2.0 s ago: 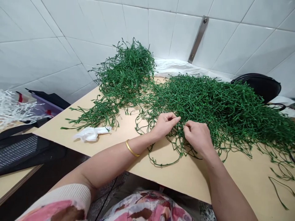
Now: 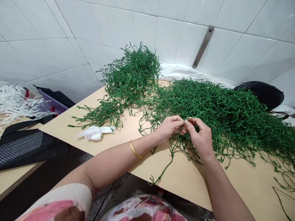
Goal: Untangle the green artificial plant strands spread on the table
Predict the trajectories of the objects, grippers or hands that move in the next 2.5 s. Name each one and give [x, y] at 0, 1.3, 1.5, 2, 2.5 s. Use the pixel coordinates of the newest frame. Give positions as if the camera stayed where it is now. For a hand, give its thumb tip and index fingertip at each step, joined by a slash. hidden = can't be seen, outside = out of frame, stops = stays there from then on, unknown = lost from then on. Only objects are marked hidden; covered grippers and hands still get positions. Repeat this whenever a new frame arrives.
long green plastic plant strand: [174, 146] [169, 150] [168, 141] [167, 131] hidden
left hand: [187, 122]/[182, 125] [195, 138]/[194, 142] [189, 125]/[189, 128] [179, 99]/[183, 101] unknown
right hand: [187, 123]/[186, 121] [196, 120]/[198, 124] [196, 120]/[197, 118] [188, 124]/[188, 122] [189, 124]/[188, 125]

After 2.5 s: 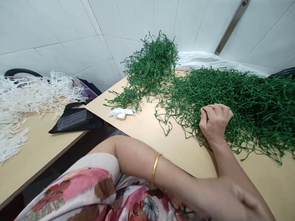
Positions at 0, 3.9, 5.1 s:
right hand: [203, 110]/[202, 111] [197, 113]/[195, 113] [165, 80]/[167, 84]

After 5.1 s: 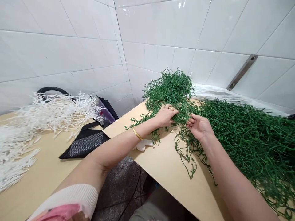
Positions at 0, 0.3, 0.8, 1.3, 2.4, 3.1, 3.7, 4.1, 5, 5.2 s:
branched green plastic plant sprig: [185, 118] [201, 112] [248, 100] outside outside [231, 140] [224, 135] [225, 135] [223, 136] [231, 140]
left hand: [175, 123]/[180, 113] [172, 119]/[177, 116] [173, 117]/[178, 98] [202, 145]/[205, 129] [219, 153]/[226, 136] [237, 133]/[235, 133] [222, 128]/[222, 129] [219, 127]/[221, 127] [218, 126]/[222, 128] [226, 131]/[229, 131]
right hand: [192, 115]/[193, 117] [211, 110]/[211, 113] [245, 101]/[249, 106] outside outside [231, 152]/[228, 154] [271, 134]/[278, 127] [257, 132]/[266, 121] [226, 146]/[234, 134] [253, 150]/[250, 144]

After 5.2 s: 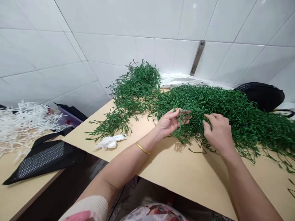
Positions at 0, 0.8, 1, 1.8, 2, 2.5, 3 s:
branched green plastic plant sprig: [183, 118] [186, 119] [185, 114] [190, 131] [184, 131] [187, 123] [184, 123]
left hand: [180, 111]/[181, 111] [181, 110]/[186, 108] [182, 107]/[187, 102] [197, 123]/[191, 127] [191, 124]/[185, 127] [186, 117]/[185, 115] [181, 110]/[180, 114]
right hand: [201, 122]/[201, 118] [193, 124]/[195, 116] [199, 119]/[198, 115] [192, 128]/[192, 133] [187, 133]/[186, 137] [209, 116]/[201, 123] [188, 130]/[188, 128]

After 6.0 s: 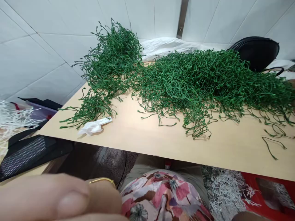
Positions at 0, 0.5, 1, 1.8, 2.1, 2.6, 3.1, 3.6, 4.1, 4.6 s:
tangled green plastic plant strand: [196, 122] [196, 122] [196, 122] [179, 108] [182, 110] [183, 107] [189, 100] [189, 98] [184, 103] [191, 105]

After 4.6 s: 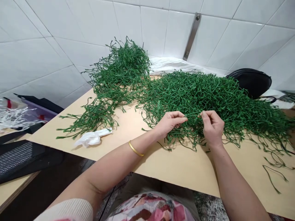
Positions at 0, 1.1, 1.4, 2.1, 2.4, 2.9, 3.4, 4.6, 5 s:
tangled green plastic plant strand: [193, 122] [187, 127] [189, 126] [187, 125] [186, 126] [185, 131] [188, 131] [183, 130] [185, 129]
left hand: [189, 120]/[185, 121] [189, 118]/[183, 126] [190, 118]/[184, 125] [187, 121]/[183, 123] [190, 118]/[185, 121] [191, 127]/[186, 130] [192, 127]/[187, 129] [191, 121]/[182, 123] [190, 124]/[186, 123]
right hand: [204, 114]/[201, 118] [189, 124]/[184, 122] [191, 121]/[191, 124] [195, 118]/[188, 118] [199, 126]/[193, 114] [189, 127]/[184, 119] [192, 118]/[191, 122] [211, 112]/[217, 104] [190, 120]/[188, 125]

